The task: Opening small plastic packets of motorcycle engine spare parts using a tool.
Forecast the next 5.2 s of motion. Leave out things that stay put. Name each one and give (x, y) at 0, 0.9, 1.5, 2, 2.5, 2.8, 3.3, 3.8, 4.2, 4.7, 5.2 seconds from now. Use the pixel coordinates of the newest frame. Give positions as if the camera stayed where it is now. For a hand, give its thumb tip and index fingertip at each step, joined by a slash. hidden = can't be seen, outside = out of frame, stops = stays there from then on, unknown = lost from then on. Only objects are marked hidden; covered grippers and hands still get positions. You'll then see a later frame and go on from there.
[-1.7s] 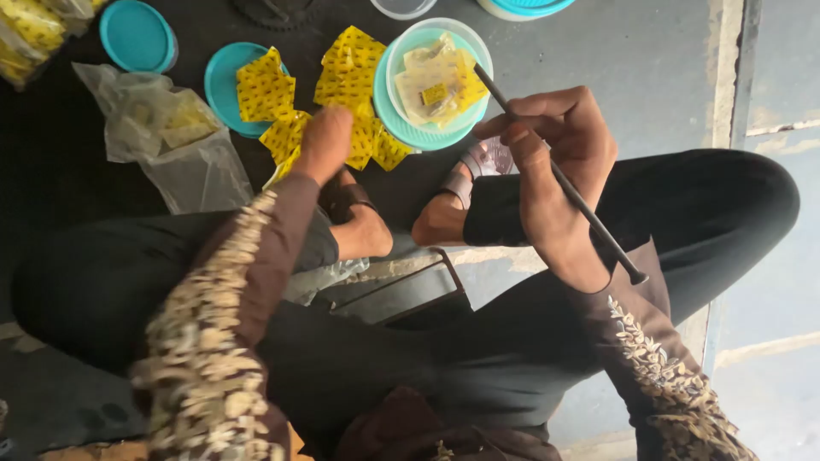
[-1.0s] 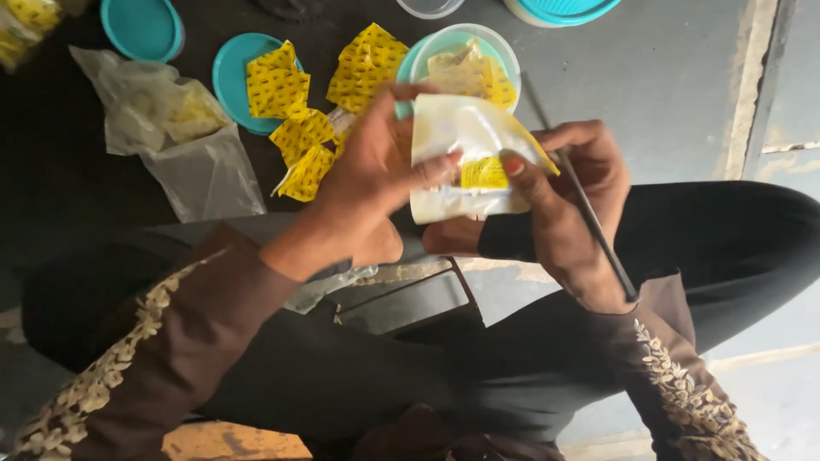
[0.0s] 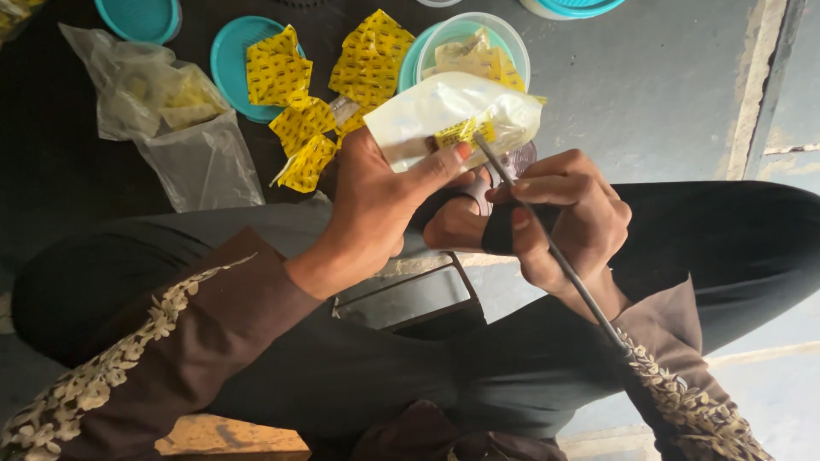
long dark metal rod tool: (551, 243) (530, 253) (534, 252) (541, 250) (536, 252) (533, 252) (539, 251) (535, 253) (538, 253) (530, 257) (537, 255)
left hand: (461, 150)/(466, 122) (452, 145)/(460, 126) stops
right hand: (514, 204)/(524, 187) (496, 213)/(502, 211) (496, 212)/(502, 206) (505, 209)/(507, 197) (497, 211)/(503, 202) (494, 210)/(501, 201) (502, 207)/(508, 201) (499, 210)/(508, 203) (507, 212)/(507, 201) (493, 215)/(501, 204) (504, 211)/(509, 205)

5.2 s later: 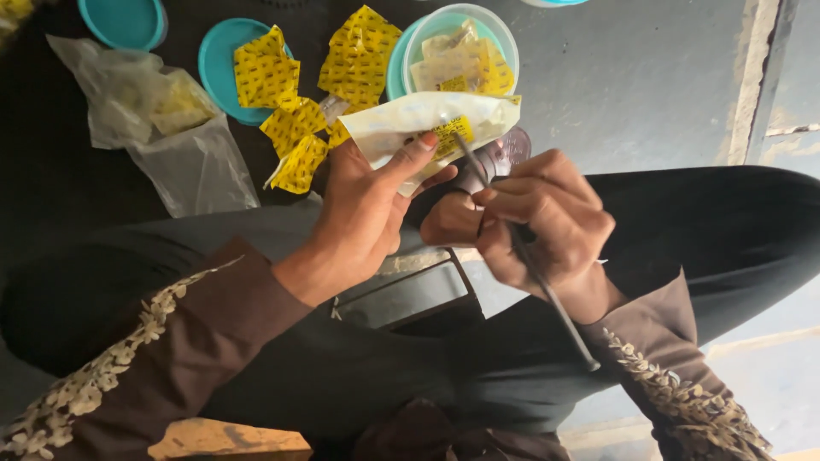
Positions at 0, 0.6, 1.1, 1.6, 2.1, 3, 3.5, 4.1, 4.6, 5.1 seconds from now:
long dark metal rod tool: (524, 250) (522, 251) (524, 253) (641, 195) (659, 174) (674, 179) (640, 182) (578, 210) (618, 157) (566, 200)
white and yellow spare-part packet: (430, 131) (428, 133) (428, 134) (430, 131) (397, 125) (474, 79) stops
clear and yellow spare-part packet: hidden hidden hidden hidden hidden (356, 124) (429, 115) (474, 163) (472, 200) (481, 155)
left hand: (427, 141)/(432, 119) (427, 141)/(432, 119) (427, 144)/(433, 120) (421, 137)/(433, 118) (392, 141)/(393, 117) (382, 182)/(375, 141) (418, 115)/(419, 109) (448, 135)/(460, 112) (453, 224)/(475, 155) (464, 162)/(452, 99)
right hand: (488, 207)/(493, 200) (486, 210)/(489, 203) (481, 208)/(486, 202) (609, 141)/(603, 137) (626, 126)/(617, 138) (634, 132)/(623, 138) (602, 143)/(579, 120) (517, 197)/(520, 186) (574, 180)/(589, 128) (496, 202)/(524, 188)

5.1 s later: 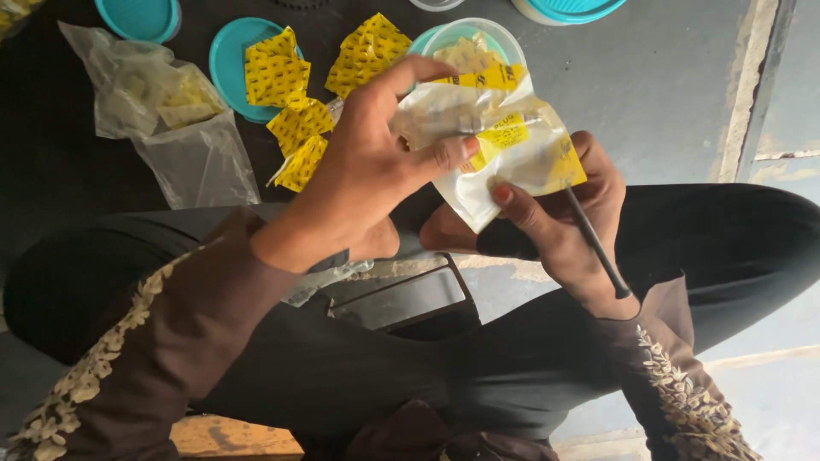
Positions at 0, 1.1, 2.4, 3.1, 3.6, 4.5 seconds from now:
long dark metal rod tool: (570, 195) (566, 241) (565, 241) (558, 239) (649, 189) (650, 164)
clear and yellow spare-part packet: (489, 145) (474, 137) (470, 141) (463, 144) (422, 88) (476, 64)
left hand: (474, 147)/(466, 84) (473, 144)/(441, 98) (466, 143)/(439, 104) (461, 144)/(435, 102) (415, 94)/(400, 59) (389, 145)/(390, 130)
right hand: (501, 193)/(529, 181) (545, 217)/(544, 207) (539, 211)/(541, 209) (529, 207)/(532, 204) (639, 157)/(637, 146) (624, 130)/(617, 124)

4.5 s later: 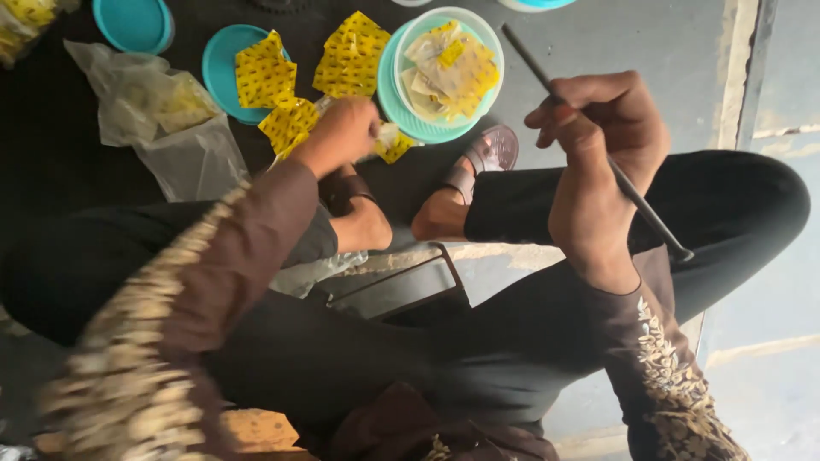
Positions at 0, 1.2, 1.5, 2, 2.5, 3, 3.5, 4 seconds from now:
long dark metal rod tool: (594, 143) (553, 142) (559, 134) (527, 151) (559, 120) (573, 167) (551, 214) (542, 216)
clear spare-part packet with yellow label: (383, 132) (422, 102) (451, 128) (451, 204) (451, 177) (426, 165) (423, 153) (421, 155)
left hand: (373, 143)/(374, 129) (436, 153)/(426, 102) (451, 167)/(459, 118) (463, 196)/(469, 163) (447, 146)/(455, 150) (442, 132)/(423, 134) (431, 114)/(407, 120) (435, 115)/(404, 124)
right hand: (566, 111)/(562, 106) (535, 139)/(538, 117) (507, 139)/(535, 121) (480, 169)/(507, 144) (504, 153)/(543, 123) (605, 167)/(577, 141) (521, 198)/(515, 195) (513, 204)/(502, 196)

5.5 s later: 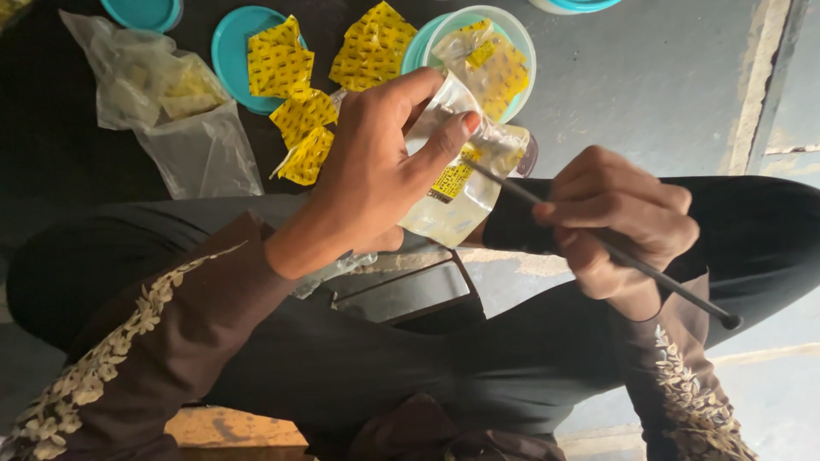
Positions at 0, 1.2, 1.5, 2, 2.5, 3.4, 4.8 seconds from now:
long dark metal rod tool: (597, 239) (595, 245) (600, 243) (587, 250) (603, 243) (646, 206) (640, 205)
clear spare-part packet with yellow label: (460, 161) (460, 162) (464, 160) (458, 162) (464, 159) (440, 154) (499, 89)
left hand: (475, 121)/(448, 125) (481, 119)/(451, 119) (479, 123)/(445, 130) (481, 119)/(455, 118) (480, 121)/(451, 121) (459, 113)/(439, 116) (414, 144)/(418, 146)
right hand: (570, 218)/(553, 216) (574, 226)/(549, 218) (575, 215)/(552, 218) (564, 231)/(544, 222) (569, 219)/(554, 215) (638, 173)/(617, 172) (614, 179)/(602, 160)

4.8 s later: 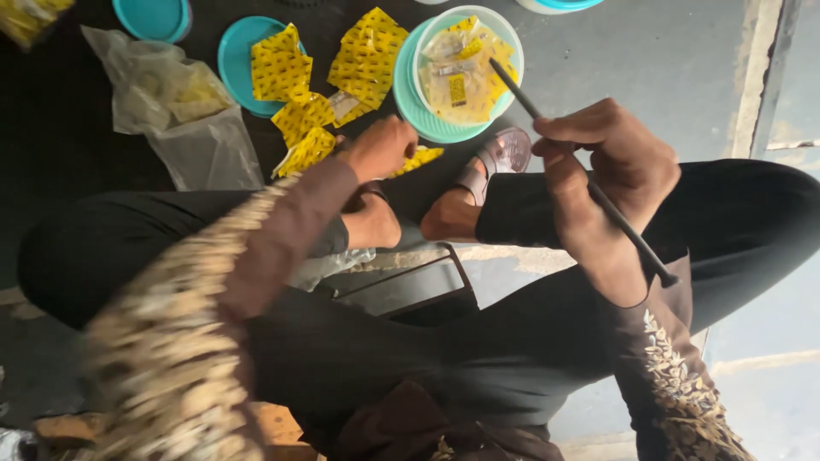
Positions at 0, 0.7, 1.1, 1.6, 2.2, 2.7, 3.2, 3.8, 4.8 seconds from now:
long dark metal rod tool: (580, 170) (503, 155) (526, 171) (599, 174) (568, 196) (559, 215) (567, 133) (534, 164) (534, 165)
white spare-part packet with yellow label: (413, 159) (472, 139) (452, 144) (436, 129) (424, 107) (425, 105) (432, 109) (454, 148) (464, 157)
left hand: (402, 146)/(406, 148) (443, 152)/(443, 116) (444, 151)/(435, 102) (439, 118)/(440, 113) (421, 94)/(425, 96) (420, 96)/(421, 92) (425, 105)/(432, 99) (453, 150)/(453, 133) (455, 145)/(451, 139)
right hand: (553, 146)/(546, 132) (468, 169)/(492, 124) (491, 155)/(497, 148) (615, 148)/(600, 130) (557, 175)/(550, 164) (535, 187)/(532, 186) (538, 134)/(547, 102) (495, 172)/(505, 166) (496, 178)/(509, 167)

